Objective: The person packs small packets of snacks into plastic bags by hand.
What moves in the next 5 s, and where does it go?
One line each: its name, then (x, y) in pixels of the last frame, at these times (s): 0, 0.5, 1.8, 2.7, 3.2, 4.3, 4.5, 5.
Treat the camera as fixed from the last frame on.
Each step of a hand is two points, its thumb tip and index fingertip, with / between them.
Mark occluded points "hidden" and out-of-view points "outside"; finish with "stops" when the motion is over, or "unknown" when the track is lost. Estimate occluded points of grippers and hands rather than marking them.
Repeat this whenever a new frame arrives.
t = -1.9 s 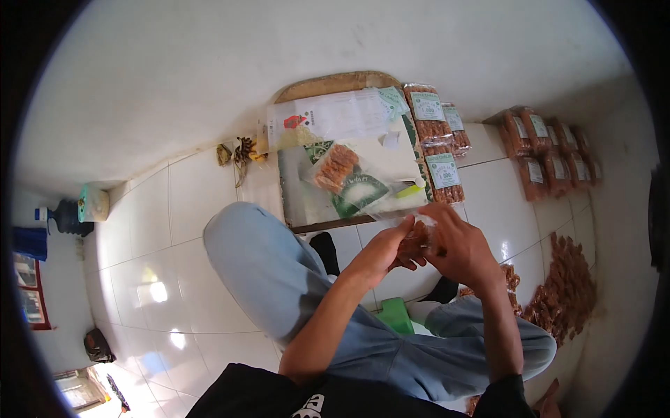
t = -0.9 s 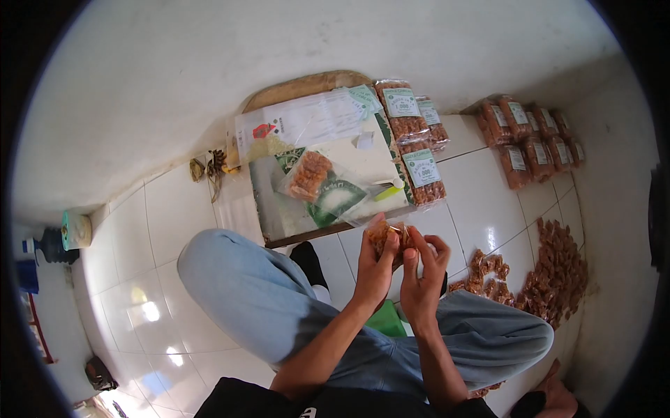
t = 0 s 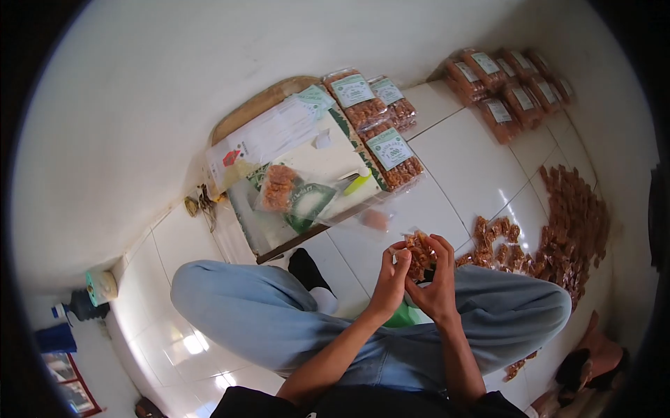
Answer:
clear plastic bag partly filled with snack packets: (292, 193) (292, 193) (298, 198) (296, 197) (296, 197) (305, 205) (315, 203) (305, 210)
bunch of small orange snack packets: (420, 256) (423, 258) (397, 219) (393, 223) (376, 225) (315, 212) (313, 214) (302, 221)
left hand: (403, 250)/(402, 241) (410, 242)/(407, 240) (379, 240)/(371, 247) (377, 245)/(372, 254) (374, 246)/(370, 254) (383, 269)/(376, 268) (295, 210)/(287, 200) (295, 242)/(270, 184)
right hand: (408, 274)/(430, 237) (410, 275)/(420, 248) (392, 230)/(402, 204) (386, 237)/(403, 212) (386, 232)/(372, 218) (323, 223)/(323, 198) (325, 225)/(320, 198) (322, 236)/(313, 203)

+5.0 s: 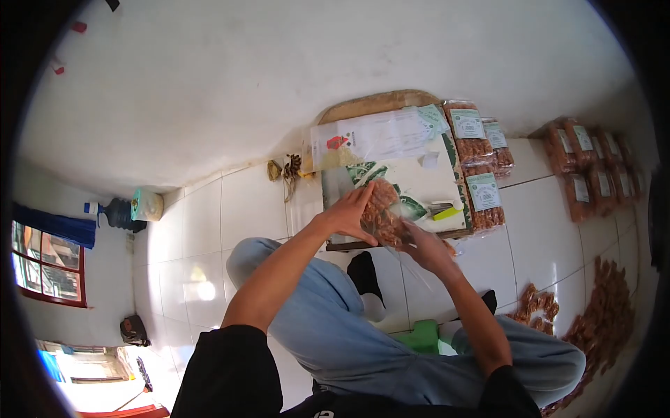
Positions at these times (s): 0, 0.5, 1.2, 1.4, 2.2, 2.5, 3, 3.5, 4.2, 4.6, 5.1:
clear plastic bag partly filled with snack packets: (388, 217) (386, 215) (387, 215) (387, 214) (390, 204) (390, 204) (391, 205) (391, 205) (390, 204) (392, 209) (397, 212)
bunch of small orange snack packets: (389, 228) (382, 225) (380, 219) (380, 220) (385, 212) stops
left hand: (374, 245)/(370, 182) (381, 247)/(368, 181) (381, 243)/(372, 183) (379, 242)/(370, 182) (384, 193)/(367, 166) (387, 197)/(366, 167) (387, 193)/(361, 170) (388, 192)/(363, 171) (394, 194)/(384, 164) (386, 234)/(395, 179) (385, 237)/(402, 194)
right hand: (401, 249)/(405, 216) (398, 243)/(398, 215) (398, 233)/(389, 217) (396, 236)/(393, 217) (397, 229)/(397, 200) (394, 229)/(396, 198) (407, 222)/(397, 200) (407, 221)/(398, 206) (406, 222)/(398, 202) (404, 224)/(400, 206) (468, 273)/(457, 261)

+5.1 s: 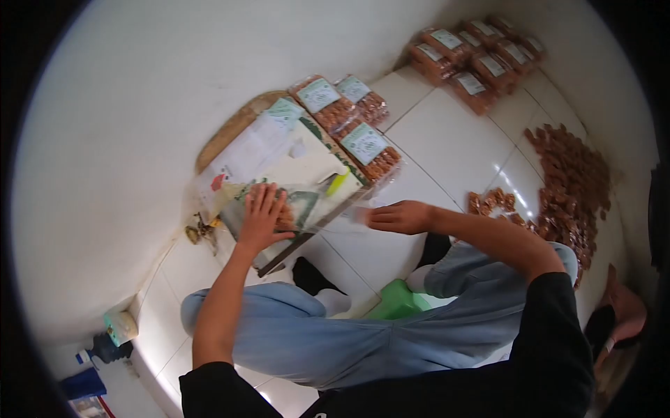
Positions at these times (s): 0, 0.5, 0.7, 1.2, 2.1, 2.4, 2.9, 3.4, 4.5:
clear plastic bag partly filled with snack packets: (288, 211) (290, 212) (290, 212) (292, 211) (291, 210) (289, 210) (282, 212) (274, 216) (274, 221)
bunch of small orange snack packets: hidden hidden hidden (490, 207) (479, 197) (474, 200) (458, 204) (402, 206) (376, 215)
left hand: (295, 238)/(285, 193) (291, 236)/(284, 193) (290, 236)/(284, 192) (289, 237)/(284, 192) (288, 238)/(283, 190) (289, 238)/(281, 190) (290, 238)/(280, 190) (349, 221)/(328, 217) (356, 226)/(350, 227)
right hand: (389, 223)/(370, 219) (485, 201)/(495, 209) (474, 199)/(493, 200) (483, 196)/(482, 202) (467, 196)/(469, 199) (464, 196)/(472, 198) (455, 210)/(460, 201) (407, 217)/(400, 199) (375, 226)/(370, 202)

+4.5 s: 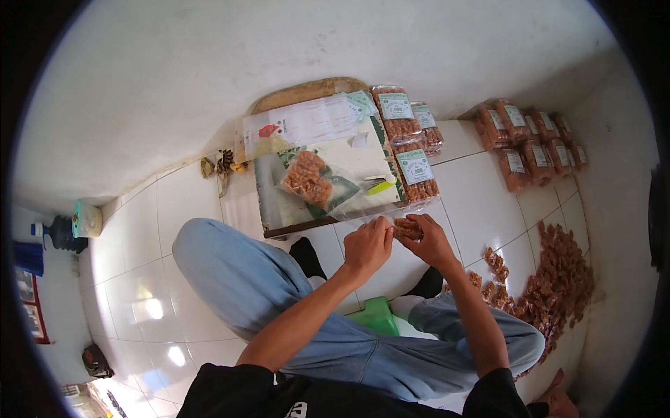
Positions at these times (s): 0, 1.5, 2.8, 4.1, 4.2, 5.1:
bunch of small orange snack packets: (408, 229) (359, 207) (334, 208) (346, 197) (345, 197) (342, 192)
left hand: (391, 230)/(385, 229) (382, 239)/(378, 240) (376, 241)/(372, 240) (333, 198)/(327, 176) (334, 198)/(327, 171) (340, 202)/(335, 171)
right hand: (403, 238)/(409, 216) (371, 211)/(363, 215) (353, 224)/(347, 197) (349, 202)/(362, 201) (348, 199)/(359, 198) (347, 199)/(355, 195)

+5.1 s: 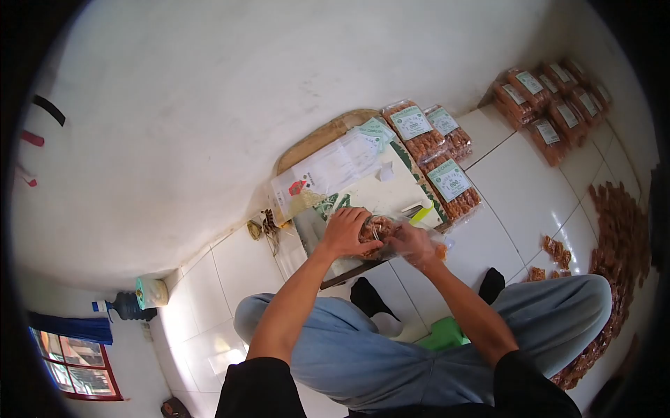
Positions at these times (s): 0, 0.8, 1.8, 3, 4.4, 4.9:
bunch of small orange snack packets: (381, 232) (375, 231) (370, 232) (372, 236) (368, 237) (367, 233)
left hand: (380, 244)/(369, 214) (383, 244)/(373, 211) (375, 248)/(362, 210) (365, 266)/(355, 207) (362, 260)/(357, 213) (368, 259)/(354, 209)
right hand: (388, 238)/(395, 231) (379, 229)/(378, 221) (379, 228)/(372, 215) (383, 229)/(382, 228) (380, 253)/(378, 247) (382, 249)/(381, 246)

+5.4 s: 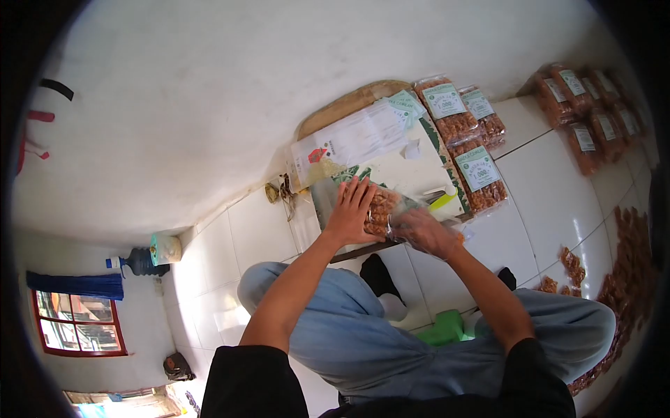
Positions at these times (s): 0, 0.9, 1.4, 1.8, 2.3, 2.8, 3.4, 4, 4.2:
left hand: (384, 240)/(373, 184) (386, 241)/(376, 183) (385, 242)/(362, 181) (383, 242)/(365, 183) (382, 242)/(366, 182) (386, 224)/(358, 182) (368, 191)/(345, 180) stops
right hand: (405, 238)/(397, 235) (400, 235)/(394, 229) (400, 227)/(393, 206) (404, 215)/(403, 209) (400, 204)/(394, 197) (403, 207)/(405, 210) (395, 209)/(401, 212) (403, 211)/(401, 210) (405, 204)/(406, 204)

